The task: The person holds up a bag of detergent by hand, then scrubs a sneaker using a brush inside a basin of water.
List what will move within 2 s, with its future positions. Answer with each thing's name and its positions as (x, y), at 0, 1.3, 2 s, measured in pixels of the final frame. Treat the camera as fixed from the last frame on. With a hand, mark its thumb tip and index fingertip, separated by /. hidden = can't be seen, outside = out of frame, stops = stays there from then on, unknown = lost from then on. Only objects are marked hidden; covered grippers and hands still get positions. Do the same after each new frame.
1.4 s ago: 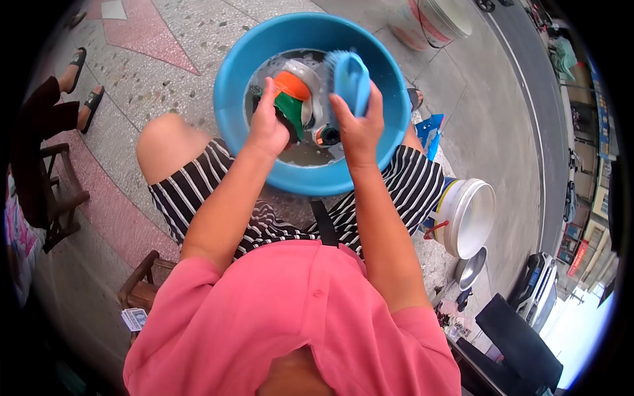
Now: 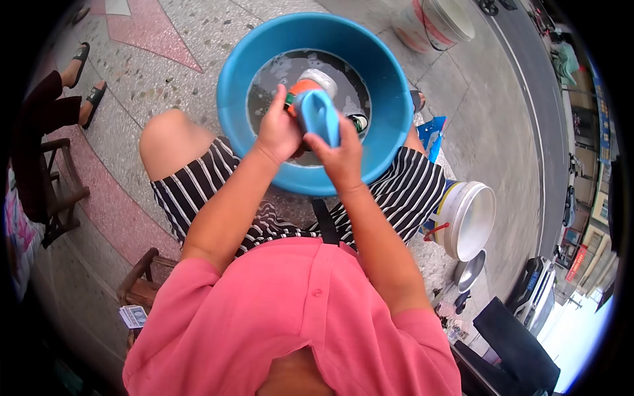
green, orange and white sneaker: (305, 92) (302, 104) (301, 105)
light blue scrub brush: (318, 117) (359, 118) (347, 121)
left hand: (284, 86)/(317, 88) (277, 87)/(297, 83) (271, 94)/(289, 89)
right hand: (307, 139)/(333, 109) (352, 126)/(367, 116) (342, 121)/(357, 122)

